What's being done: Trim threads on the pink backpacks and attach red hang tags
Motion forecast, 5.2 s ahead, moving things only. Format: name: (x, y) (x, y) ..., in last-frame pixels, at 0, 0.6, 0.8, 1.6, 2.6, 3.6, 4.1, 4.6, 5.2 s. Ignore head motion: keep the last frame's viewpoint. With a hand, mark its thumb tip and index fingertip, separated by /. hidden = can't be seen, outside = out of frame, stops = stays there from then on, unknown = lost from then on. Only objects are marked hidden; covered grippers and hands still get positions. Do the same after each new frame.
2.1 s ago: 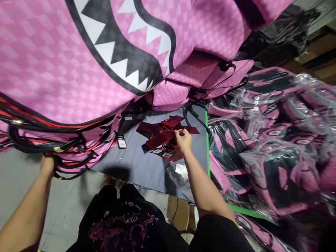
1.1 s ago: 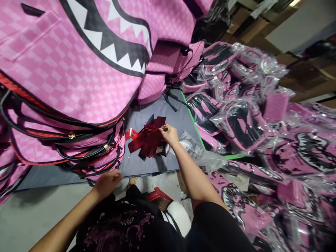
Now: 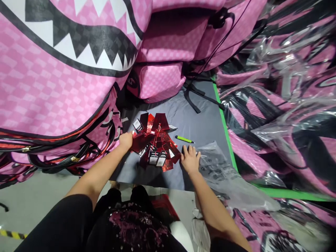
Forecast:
red hang tag: (139, 143) hidden hidden (25, 185) (42, 192) (51, 182) hidden hidden hidden
left hand: (135, 138)/(132, 136) (73, 203)/(86, 202) (34, 212)/(46, 211) (51, 183)/(54, 181) (49, 185)/(58, 178) (52, 185)/(58, 185) (58, 182)/(63, 182) (59, 182)/(63, 184) (59, 184)/(63, 185)
right hand: (182, 154)/(183, 148) (88, 198)/(82, 185) (48, 206)/(48, 194) (63, 184)/(66, 178) (52, 182)/(56, 186) (46, 186)/(54, 185) (53, 180)/(60, 181) stops

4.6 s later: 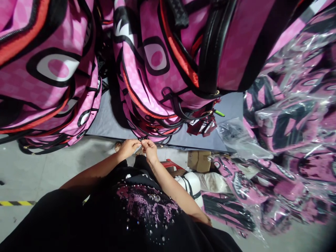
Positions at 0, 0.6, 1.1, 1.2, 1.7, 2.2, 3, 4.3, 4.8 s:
left hand: (139, 145)/(141, 146) (139, 146)/(140, 148) (139, 147)/(138, 148) (139, 147)/(138, 149) (140, 147)/(138, 148) (138, 147)/(138, 149) (139, 146)/(139, 148) (141, 151)/(143, 151) (145, 150)/(144, 152)
right hand: (142, 140)/(143, 143) (141, 141)/(142, 144) (140, 143)/(141, 146) (140, 143)/(141, 146) (140, 144)/(141, 147) (141, 143)/(141, 146) (143, 144)/(144, 146) (146, 146)/(149, 150) (150, 149)/(151, 150)

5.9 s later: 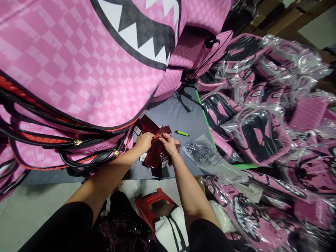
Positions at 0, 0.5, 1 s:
bundle of red hang tags: (158, 145) (160, 145) (154, 138)
right hand: (158, 138)/(159, 137) (161, 138)/(161, 138) (154, 132)/(160, 129)

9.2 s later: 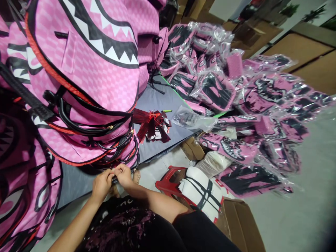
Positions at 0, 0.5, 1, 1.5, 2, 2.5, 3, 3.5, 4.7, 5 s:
bundle of red hang tags: (152, 125) (153, 122) (154, 122) (153, 137) stops
red hang tag: hidden hidden hidden (168, 143) (108, 192) (93, 182) (86, 186) (87, 183) hidden hidden
left hand: (112, 174)/(113, 176) (136, 158)/(138, 156) (155, 113)/(153, 110) (164, 130)/(161, 126) (100, 181)/(105, 179) (75, 183)/(81, 181) (72, 182)/(78, 178) (80, 176)/(86, 174) (77, 182)/(82, 180) (93, 177)/(99, 171)
right hand: (112, 169)/(115, 173) (163, 118)/(159, 116) (161, 115)/(157, 116) (165, 132)/(165, 134) (117, 178)/(115, 173) (106, 178)/(108, 170) (93, 179)/(99, 168) (86, 177)/(90, 168) (87, 170)/(93, 162) (83, 172)/(91, 162)

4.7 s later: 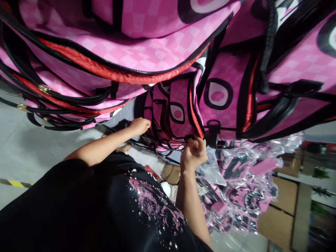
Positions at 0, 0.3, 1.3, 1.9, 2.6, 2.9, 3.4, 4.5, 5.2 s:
red hang tag: hidden hidden (177, 143) (182, 145) (186, 145) (180, 141) (184, 145) (189, 147) (185, 146)
left hand: (148, 127)/(151, 129) (159, 137)/(165, 137) (178, 130)/(176, 135) (187, 136)/(181, 141) (172, 141)/(180, 138) (169, 137)/(174, 132) (173, 143)/(178, 143) (188, 139)/(188, 142) (183, 140)/(182, 142)
right hand: (191, 140)/(193, 137) (192, 140)/(194, 137) (191, 141)/(189, 137) (194, 141)/(190, 137) (206, 144)/(202, 143) (206, 142)/(201, 141) (205, 143)/(199, 142) (202, 144)/(193, 146) (194, 144)/(189, 144)

